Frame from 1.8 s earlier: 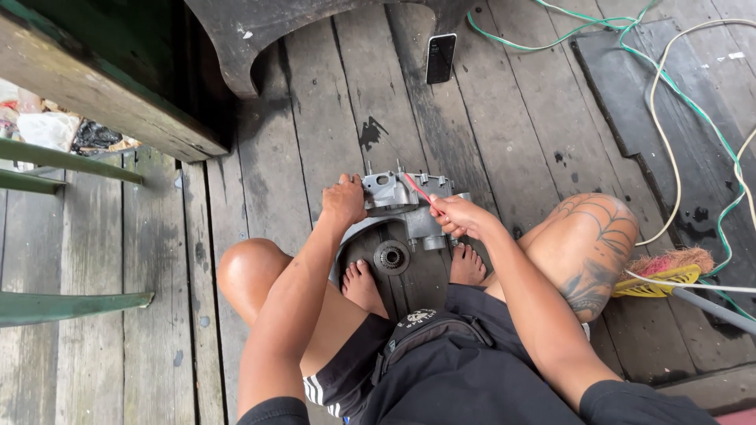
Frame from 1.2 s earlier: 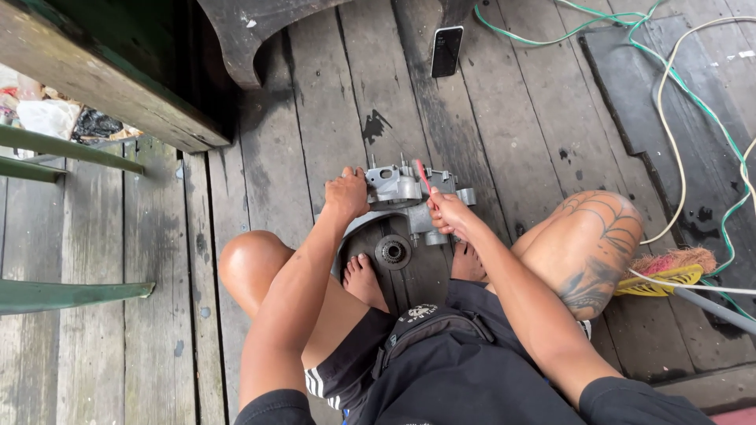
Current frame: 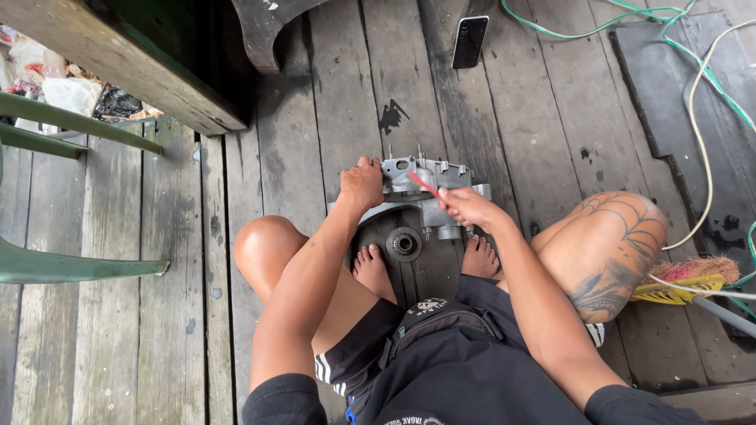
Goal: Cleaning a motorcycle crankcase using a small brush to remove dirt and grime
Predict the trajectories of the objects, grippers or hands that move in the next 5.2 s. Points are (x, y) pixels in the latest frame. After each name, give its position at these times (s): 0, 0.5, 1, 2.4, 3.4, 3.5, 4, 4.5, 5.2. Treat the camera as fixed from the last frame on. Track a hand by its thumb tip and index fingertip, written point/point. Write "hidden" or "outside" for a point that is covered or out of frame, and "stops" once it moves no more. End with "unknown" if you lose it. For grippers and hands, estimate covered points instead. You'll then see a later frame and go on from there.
red toothbrush: (426, 187) (434, 181) (435, 180) (435, 181) (443, 174) (450, 173) (453, 176) (454, 183) (417, 222)
right hand: (441, 188)/(445, 207) (449, 185)/(450, 205) (452, 182)/(452, 203) (451, 185)/(452, 204) (455, 182)/(453, 201) (461, 181)/(459, 198) (466, 188)/(462, 205) (465, 195)/(458, 214) (430, 235)/(424, 253)

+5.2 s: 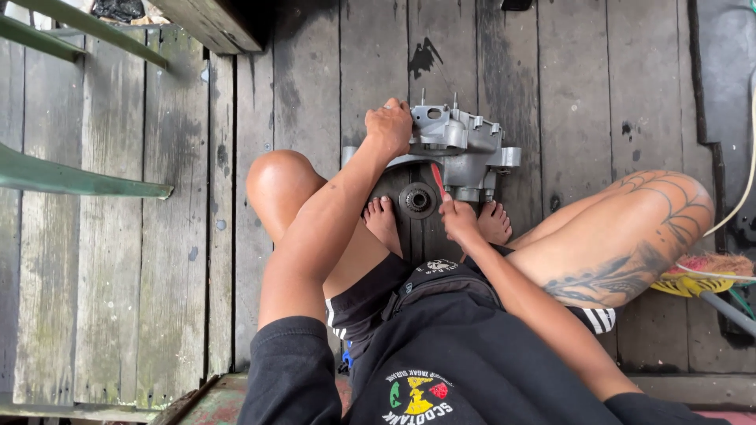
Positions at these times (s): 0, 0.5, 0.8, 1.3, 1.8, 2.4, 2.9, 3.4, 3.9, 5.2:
red toothbrush: (439, 182) (426, 148) (429, 156) (425, 172) (473, 143) (474, 143) (473, 143) (471, 143) (472, 141) (492, 141)
right hand: (450, 198)/(441, 215) (434, 160)/(424, 174) (436, 158)/(425, 174) (440, 179)/(442, 204) (481, 159)/(470, 179) (480, 151)/(470, 174) (479, 153)/(471, 177) (477, 152)/(467, 176) (479, 151)/(468, 173) (497, 154)/(485, 172)

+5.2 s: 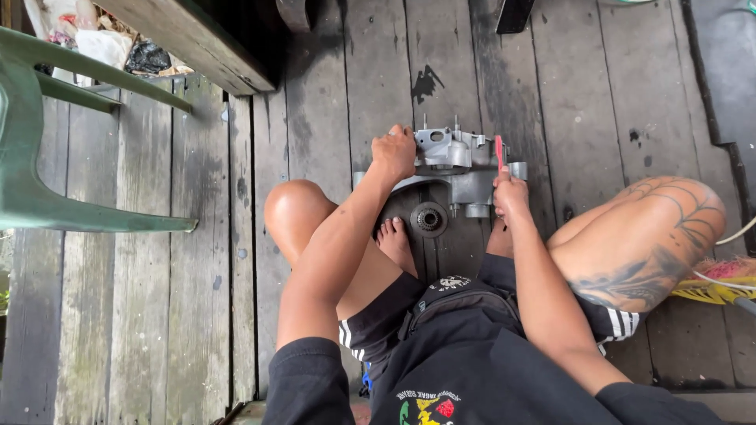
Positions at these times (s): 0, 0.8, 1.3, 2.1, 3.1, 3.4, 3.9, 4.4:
red toothbrush: (500, 155) (476, 157) (470, 156) (482, 154) (498, 152) (493, 152) stops
right hand: (506, 167)/(495, 186) (482, 171)/(474, 194) (479, 166)/(472, 193) (488, 166)/(481, 190) (504, 166)/(491, 186) (499, 165)/(488, 186) stops

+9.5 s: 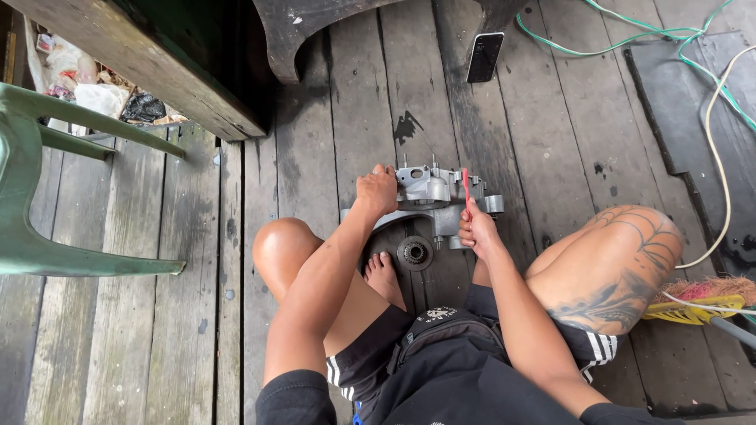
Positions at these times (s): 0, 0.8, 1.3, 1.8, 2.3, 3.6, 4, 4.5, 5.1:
red toothbrush: (467, 189) (470, 189) (466, 190) (469, 190) (473, 192) (521, 170) (465, 173) (466, 192) (465, 192)
right hand: (473, 195)/(466, 218) (475, 198)/(467, 219) (472, 197)/(464, 219) (475, 199)/(465, 220) (478, 199)/(468, 220) (519, 192)/(492, 213) (480, 191)/(470, 215) (475, 202)/(469, 224) (473, 204)/(468, 225)

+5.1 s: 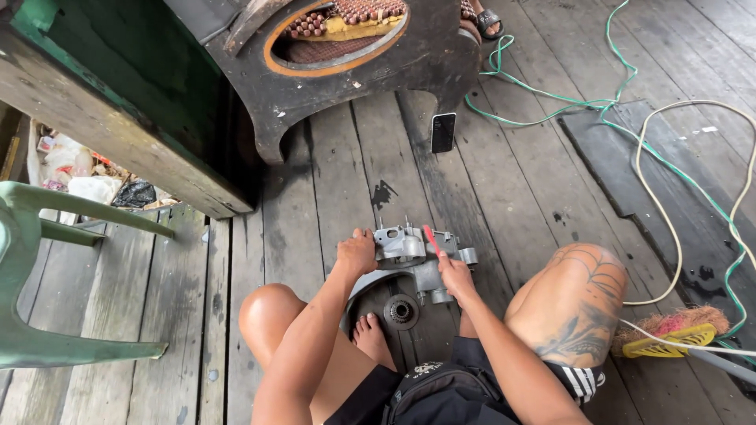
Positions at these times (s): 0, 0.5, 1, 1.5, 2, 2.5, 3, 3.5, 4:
red toothbrush: (433, 243) (435, 241) (440, 239) (442, 242) (441, 241) (491, 205) (468, 246) (442, 235) (443, 236)
right hand: (442, 254)/(440, 274) (443, 254)/(441, 274) (447, 252)/(443, 272) (449, 252)/(444, 272) (447, 254)/(442, 273) (500, 228)/(489, 248) (468, 259)/(458, 267) (447, 246)/(439, 265) (449, 247)/(443, 265)

